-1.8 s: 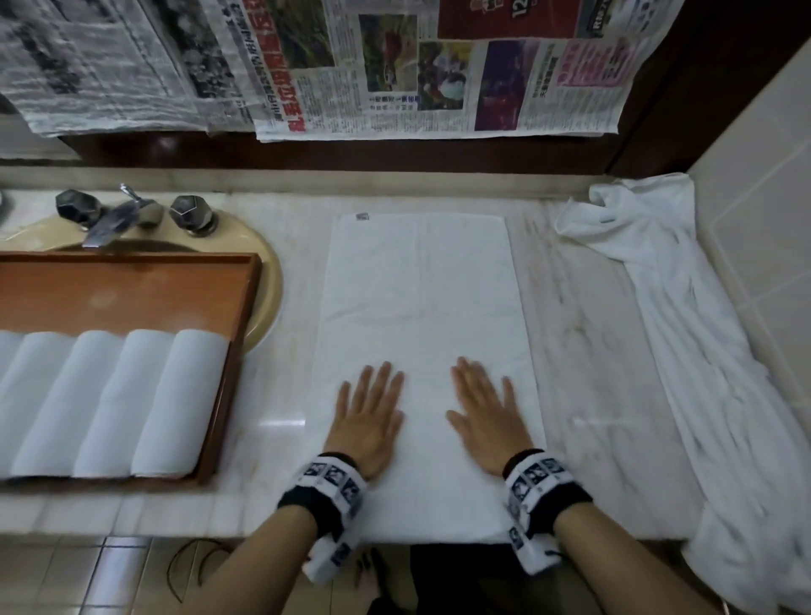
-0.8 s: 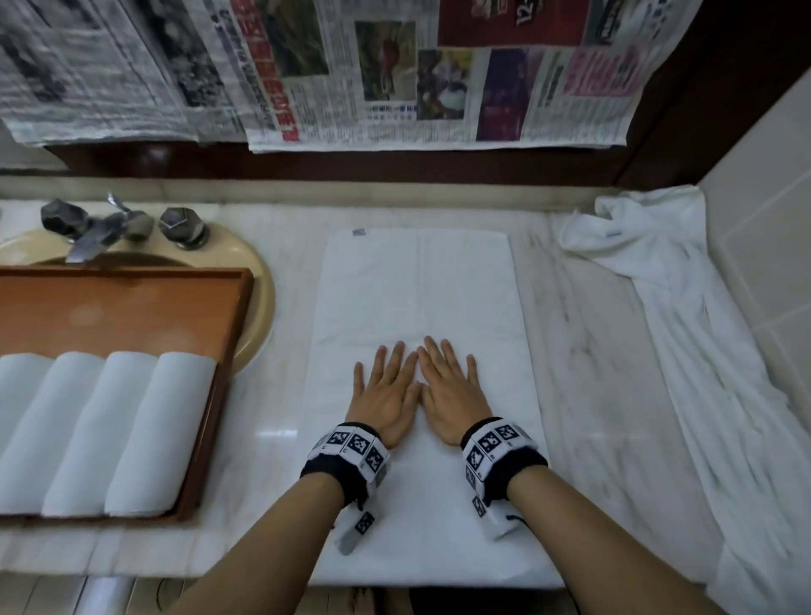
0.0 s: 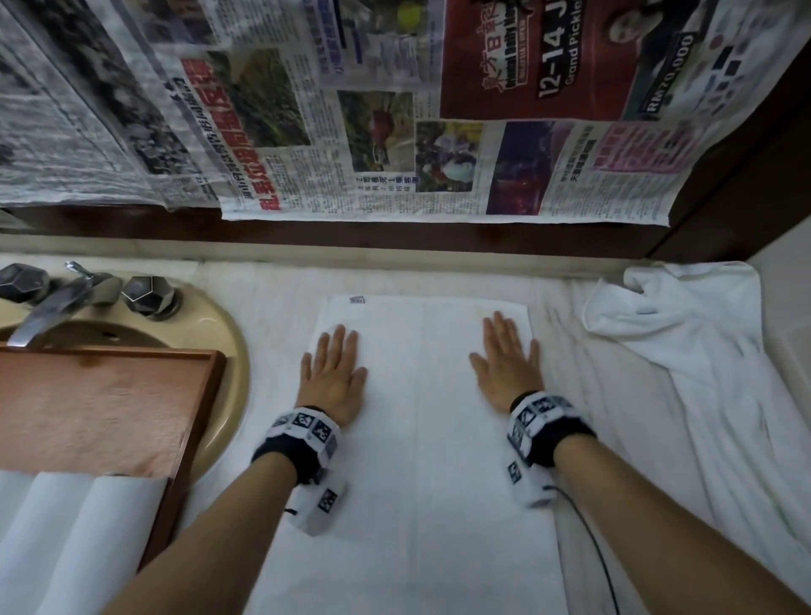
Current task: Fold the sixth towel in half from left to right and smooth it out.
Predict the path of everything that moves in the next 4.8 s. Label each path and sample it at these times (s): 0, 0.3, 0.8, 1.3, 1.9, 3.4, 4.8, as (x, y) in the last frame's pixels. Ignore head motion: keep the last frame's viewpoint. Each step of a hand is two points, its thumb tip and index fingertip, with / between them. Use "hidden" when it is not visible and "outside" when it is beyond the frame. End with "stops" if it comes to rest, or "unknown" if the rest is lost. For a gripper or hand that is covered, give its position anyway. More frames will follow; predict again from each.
white hand towel: (418, 463) (421, 464) (417, 491) (398, 522) (363, 478) (363, 463) (357, 512)
left hand: (360, 368)/(351, 332) (356, 366)/(344, 329) (433, 364)/(420, 383) (468, 466)/(452, 480) (300, 448)/(294, 455) (300, 404)/(292, 427) outside
right hand: (478, 352)/(490, 319) (514, 317)/(517, 299) (451, 299)/(448, 281) (457, 300)/(449, 295) (343, 290)/(343, 293) (330, 385)/(316, 346) (402, 523)/(396, 485)

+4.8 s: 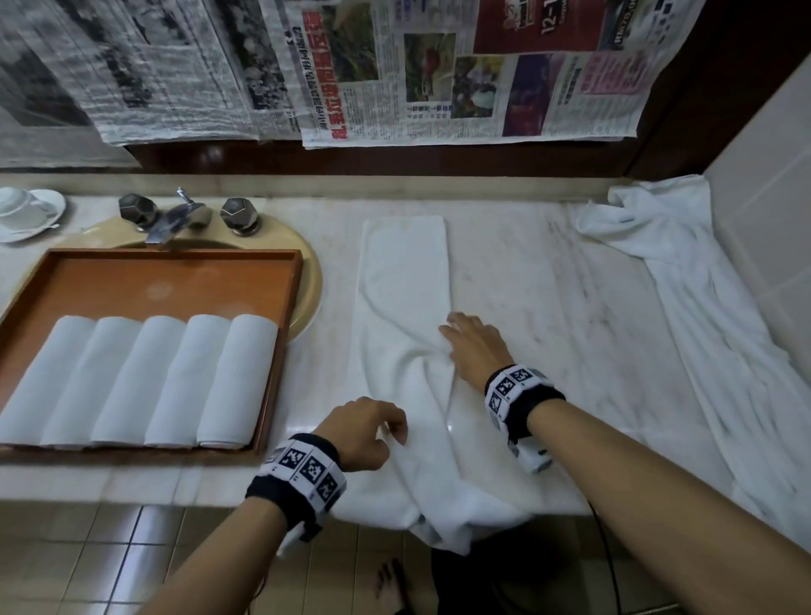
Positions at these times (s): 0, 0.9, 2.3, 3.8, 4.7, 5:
white hand towel: (408, 374) (402, 381) (402, 385) (404, 370) (410, 349) (411, 338)
left hand: (379, 445)/(403, 443) (370, 511)/(392, 515) (359, 473)/(350, 465) (364, 388)/(334, 379) (377, 290)/(352, 289) (387, 271)/(362, 267)
right hand: (450, 355)/(443, 335) (450, 414)/(443, 364) (448, 470)/(458, 451) (432, 407)/(457, 373) (429, 315)/(446, 286) (429, 300)/(445, 271)

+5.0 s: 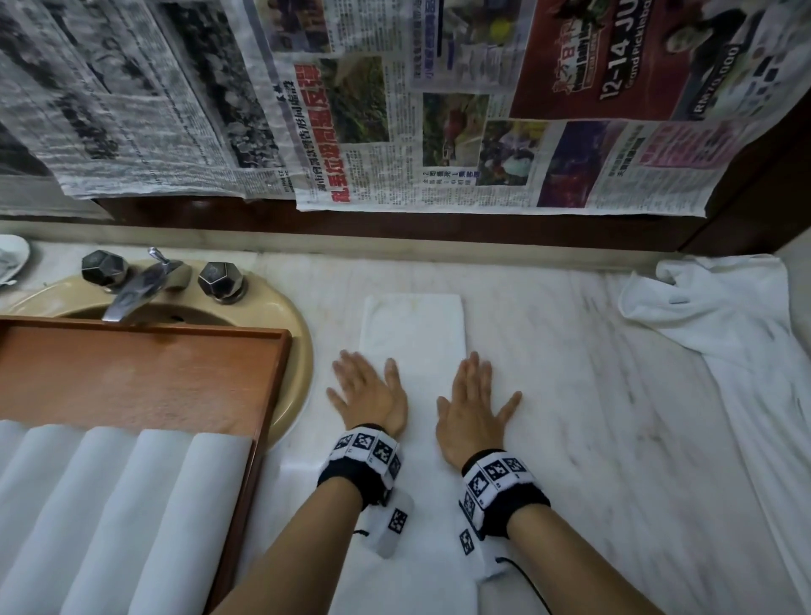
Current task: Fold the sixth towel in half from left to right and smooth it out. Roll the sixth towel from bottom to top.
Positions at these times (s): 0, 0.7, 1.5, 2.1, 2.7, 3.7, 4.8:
white hand towel: (416, 450) (422, 413) (426, 449) (422, 492) (424, 492) (422, 461) (418, 490)
left hand: (390, 364)/(361, 352) (412, 370)/(405, 334) (403, 393)/(385, 358) (361, 530)/(340, 480) (395, 605)/(388, 531) (396, 587)/(395, 522) outside
right hand: (440, 400)/(461, 363) (438, 367)/(453, 331) (459, 410)/(477, 372) (468, 539)/(494, 491) (453, 596)/(467, 533) (443, 583)/(456, 519) outside

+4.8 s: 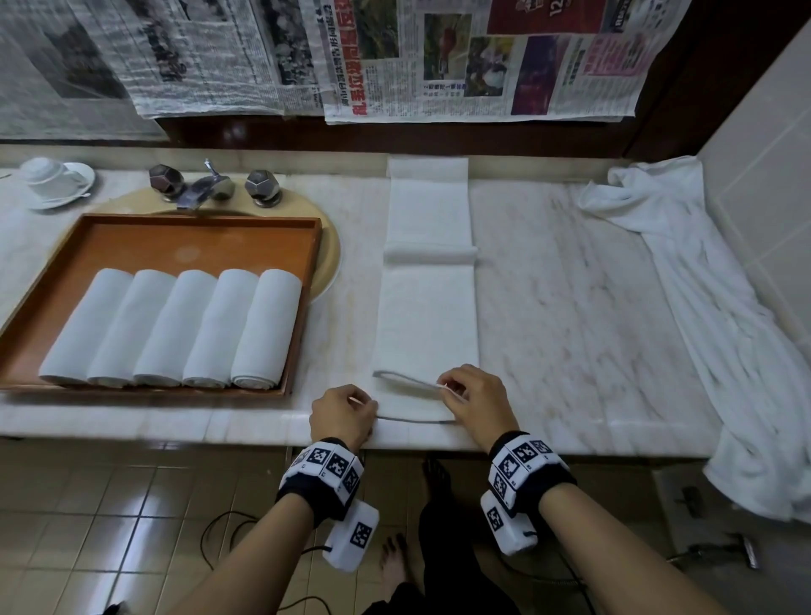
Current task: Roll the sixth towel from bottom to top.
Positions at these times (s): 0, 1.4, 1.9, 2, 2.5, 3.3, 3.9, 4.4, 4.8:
left hand: (371, 401)/(372, 407) (403, 342)/(381, 326) (408, 299)/(383, 286) (452, 303)/(446, 283) (428, 372)/(428, 338) (400, 419)/(402, 411) (390, 399)/(389, 401) (402, 407)/(396, 406) (387, 400)/(396, 396)
right hand: (441, 390)/(439, 388) (456, 370)/(473, 339) (456, 343)/(471, 311) (455, 340)/(471, 311) (441, 367)/(449, 330) (466, 418)/(463, 416) (474, 397)/(475, 400) (465, 429)/(462, 422) (471, 402)/(461, 396)

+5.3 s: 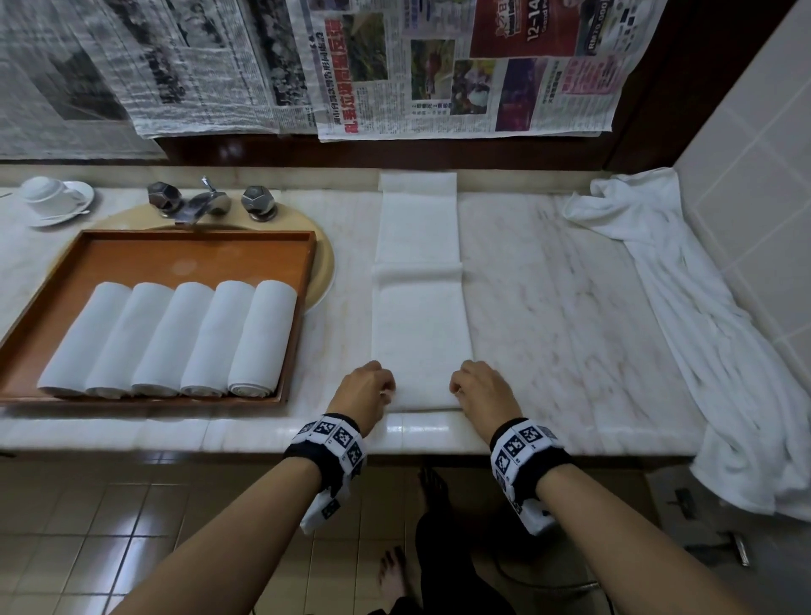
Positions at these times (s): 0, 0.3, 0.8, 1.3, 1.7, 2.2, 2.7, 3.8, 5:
left hand: (386, 392)/(391, 392) (400, 405)/(394, 401) (393, 400)/(395, 390) (390, 397)/(398, 397) (388, 422)/(392, 410) (399, 380)/(404, 379) (395, 418)/(400, 403) (396, 416)/(414, 401) (396, 407)/(413, 391)
right hand: (464, 398)/(457, 400) (453, 430)/(451, 417) (458, 397)/(453, 396) (446, 418)/(447, 411) (457, 415)/(442, 399) (447, 391)/(444, 391) (455, 409)/(437, 392) (452, 399)/(428, 382) (444, 410)/(427, 384)

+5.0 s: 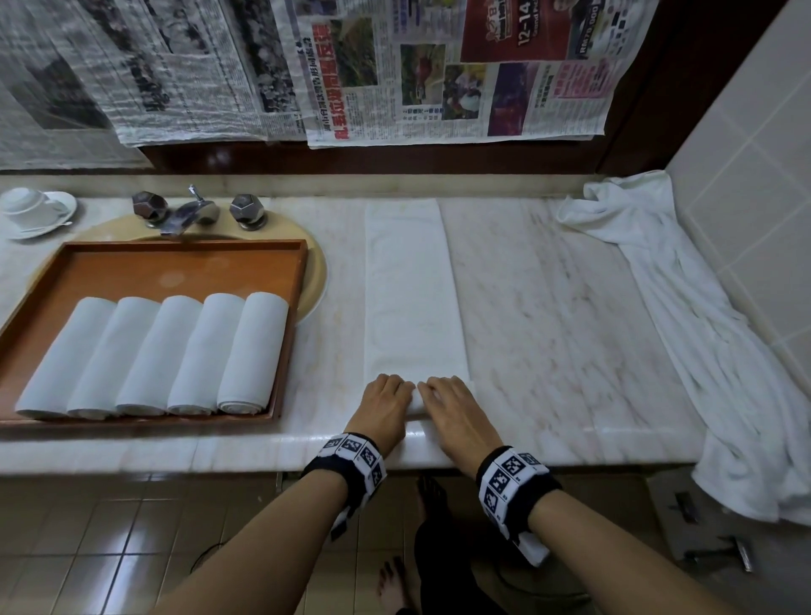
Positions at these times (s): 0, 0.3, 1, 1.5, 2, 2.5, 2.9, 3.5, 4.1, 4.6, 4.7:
white hand towel: (413, 311) (413, 317) (413, 322) (414, 322) (415, 322) (412, 332) (412, 333) (416, 337) stops
left hand: (393, 421)/(409, 403) (392, 432)/(413, 400) (401, 428)/(414, 397) (401, 414)/(415, 388) (397, 404)/(412, 382) (396, 419)/(409, 401) (393, 423)/(410, 393) (402, 422)/(411, 389) (403, 401)/(414, 382) (400, 399)/(415, 380) (404, 388)/(417, 371)
right hand: (442, 423)/(424, 396) (439, 409)/(420, 389) (439, 418)/(420, 386) (444, 404)/(418, 381) (441, 418)/(423, 381) (442, 422)/(424, 391) (439, 415)/(427, 386) (438, 404)/(423, 388) (436, 405)/(423, 383) (430, 412)/(430, 378) (439, 397)/(429, 374)

